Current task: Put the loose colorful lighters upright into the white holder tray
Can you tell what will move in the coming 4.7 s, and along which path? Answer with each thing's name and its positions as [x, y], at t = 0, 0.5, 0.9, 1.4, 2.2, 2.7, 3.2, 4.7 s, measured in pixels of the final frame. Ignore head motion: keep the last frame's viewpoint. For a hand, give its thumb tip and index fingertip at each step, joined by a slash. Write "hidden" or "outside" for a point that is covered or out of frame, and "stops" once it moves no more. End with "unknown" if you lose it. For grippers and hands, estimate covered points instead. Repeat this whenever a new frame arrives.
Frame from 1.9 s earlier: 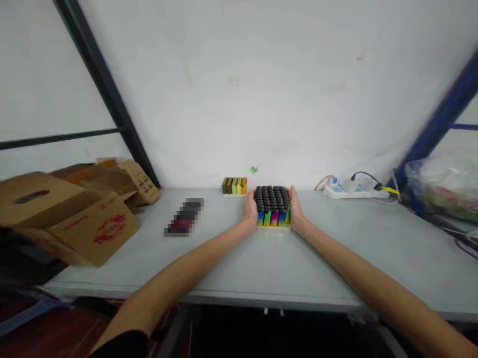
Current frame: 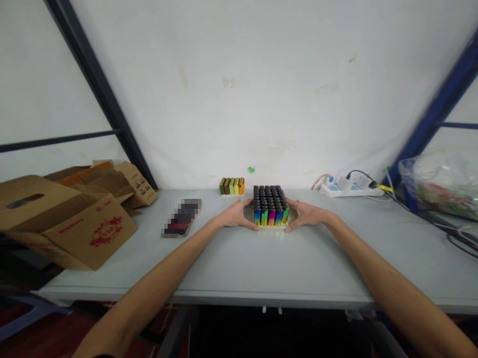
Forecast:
white holder tray: [270, 194] [270, 194] [270, 194] [270, 194] [276, 198] [300, 207] [307, 217] [292, 221]
white holder tray: [272, 220] [272, 220] [272, 220] [272, 220] [272, 220] [272, 220] [270, 218] [267, 201]
left hand: [259, 231]/[260, 198] [258, 230]/[258, 199] [255, 234]/[257, 200] [243, 208]/[248, 206] [243, 215]/[250, 214] [251, 214]/[251, 197] [268, 227]/[259, 188] [297, 238]/[279, 201]
right hand: [287, 231]/[277, 198] [287, 232]/[276, 198] [291, 222]/[280, 197] [285, 179]/[285, 186] [261, 191]/[262, 193] [284, 191]/[283, 193] [289, 200]/[289, 201] [274, 196]/[290, 199]

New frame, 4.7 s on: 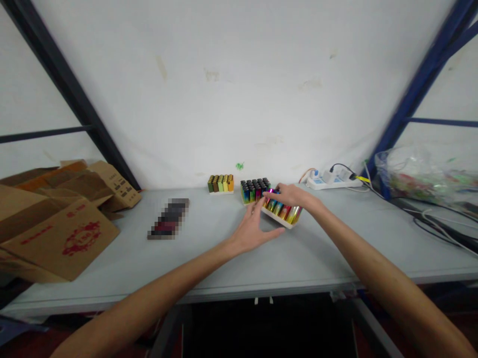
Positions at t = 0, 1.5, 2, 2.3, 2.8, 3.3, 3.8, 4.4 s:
white holder tray: [279, 215] [266, 216] stops
bunch of colorful lighters: hidden hidden hidden [282, 215] [288, 216] [290, 217] [295, 211] [293, 212]
right hand: [262, 192]/[277, 194] [263, 197]/[261, 187] [274, 206]/[267, 205] [279, 198]/[273, 202] [286, 196]/[283, 204] [276, 199]/[270, 200] [273, 208]/[266, 208] [281, 204]/[273, 204]

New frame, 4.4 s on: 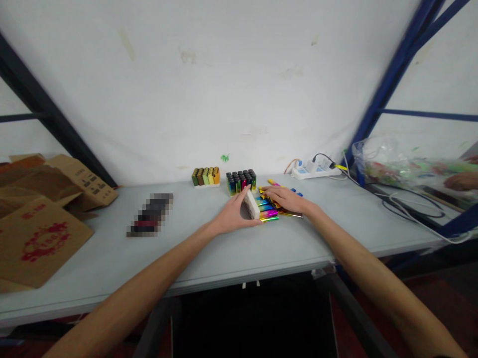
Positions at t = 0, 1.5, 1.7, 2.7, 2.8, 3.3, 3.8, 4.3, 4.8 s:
white holder tray: [252, 205] [254, 205] [252, 206] [242, 205] [242, 205] [247, 205] [252, 205] [217, 213] [206, 203]
bunch of colorful lighters: [278, 202] [281, 196] [283, 197] [286, 198] [286, 198] [286, 200] [286, 200] [286, 199] [287, 194]
left hand: [261, 223]/[250, 184] [264, 222]/[256, 186] [261, 222]/[256, 188] [252, 221]/[248, 192] [253, 221]/[248, 192] [258, 219]/[251, 189] [262, 220]/[254, 190] [227, 224]/[214, 207] [212, 221]/[205, 210]
right hand: [267, 195]/[259, 196] [256, 208]/[251, 205] [257, 207]/[252, 205] [258, 206]/[255, 207] [258, 205]/[254, 205] [257, 209]/[252, 206] [255, 215]/[251, 210] [255, 208]/[251, 203] [257, 209]/[254, 205]

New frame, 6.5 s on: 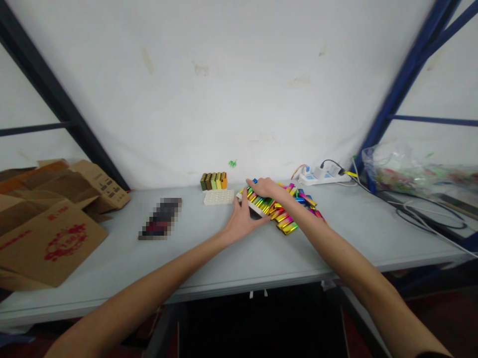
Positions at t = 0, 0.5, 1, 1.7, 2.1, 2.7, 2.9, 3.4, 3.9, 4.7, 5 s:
left hand: [271, 218]/[246, 187] [261, 215]/[252, 185] [258, 217]/[250, 184] [259, 217]/[251, 183] [258, 218]/[249, 184] stops

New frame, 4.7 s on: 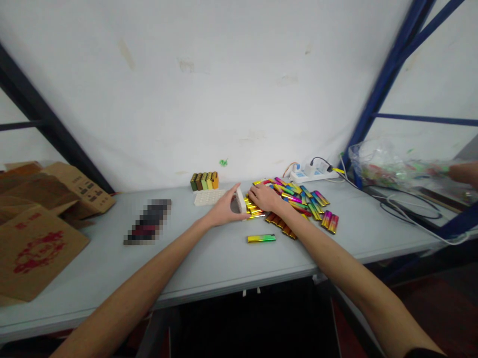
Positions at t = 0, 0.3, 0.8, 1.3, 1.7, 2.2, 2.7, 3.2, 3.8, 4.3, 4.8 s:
white holder tray: [208, 198] [208, 198] [208, 198] [208, 198] [208, 198] [206, 198] [215, 186] [218, 202] [220, 211] [216, 213] [217, 216]
white holder tray: [239, 201] [239, 202] [238, 203] [223, 208] [199, 216] [204, 231] [204, 205] [213, 196] stops
left hand: [248, 217]/[239, 183] [247, 219]/[240, 184] [246, 218]/[243, 187] [232, 222]/[221, 201] [212, 231]/[197, 208] [193, 254]/[195, 232] [200, 217]/[202, 215] [194, 198]/[199, 195] [222, 226]/[219, 208] [217, 226]/[212, 212] [216, 227]/[216, 209]
right hand: [250, 196]/[251, 197] [250, 193]/[251, 197] [244, 199]/[247, 199] [235, 215]/[238, 213] [242, 207]/[245, 204] [216, 206]/[217, 195] [222, 194]/[226, 183] [225, 210]/[227, 195] [239, 216]/[234, 201] [244, 202]/[238, 197] [253, 240]/[251, 232]

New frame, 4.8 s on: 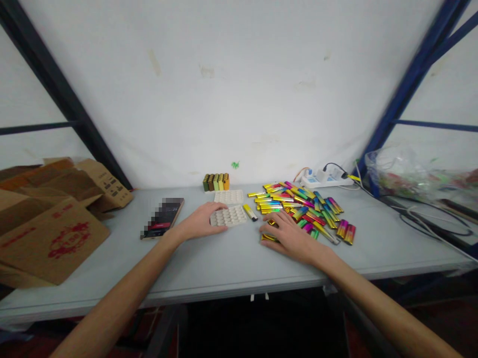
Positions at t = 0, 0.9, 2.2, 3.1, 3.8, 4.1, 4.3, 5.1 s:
white holder tray: [229, 217] [239, 222] [242, 220] [239, 220] [238, 222] [239, 225] stops
yellow-green lighter: [270, 240] [278, 229] [278, 229] [278, 229] [278, 229] [278, 229] [278, 229] hidden
red metallic lighter: hidden hidden hidden [311, 202] [261, 198] [257, 197] [246, 199] [229, 208]
left hand: [226, 227]/[227, 210] [240, 235]/[239, 217] [242, 232]/[242, 215] [239, 234]/[238, 213] [230, 237]/[227, 218] [231, 240]/[228, 220] [233, 243]/[231, 220] [230, 239]/[227, 220]
right hand: [263, 243]/[261, 235] [300, 240]/[292, 221] [333, 215]/[333, 208] [309, 206]/[307, 209] [253, 199]/[260, 207] [248, 196]/[255, 205] [240, 202]/[243, 207] [224, 215]/[229, 211]

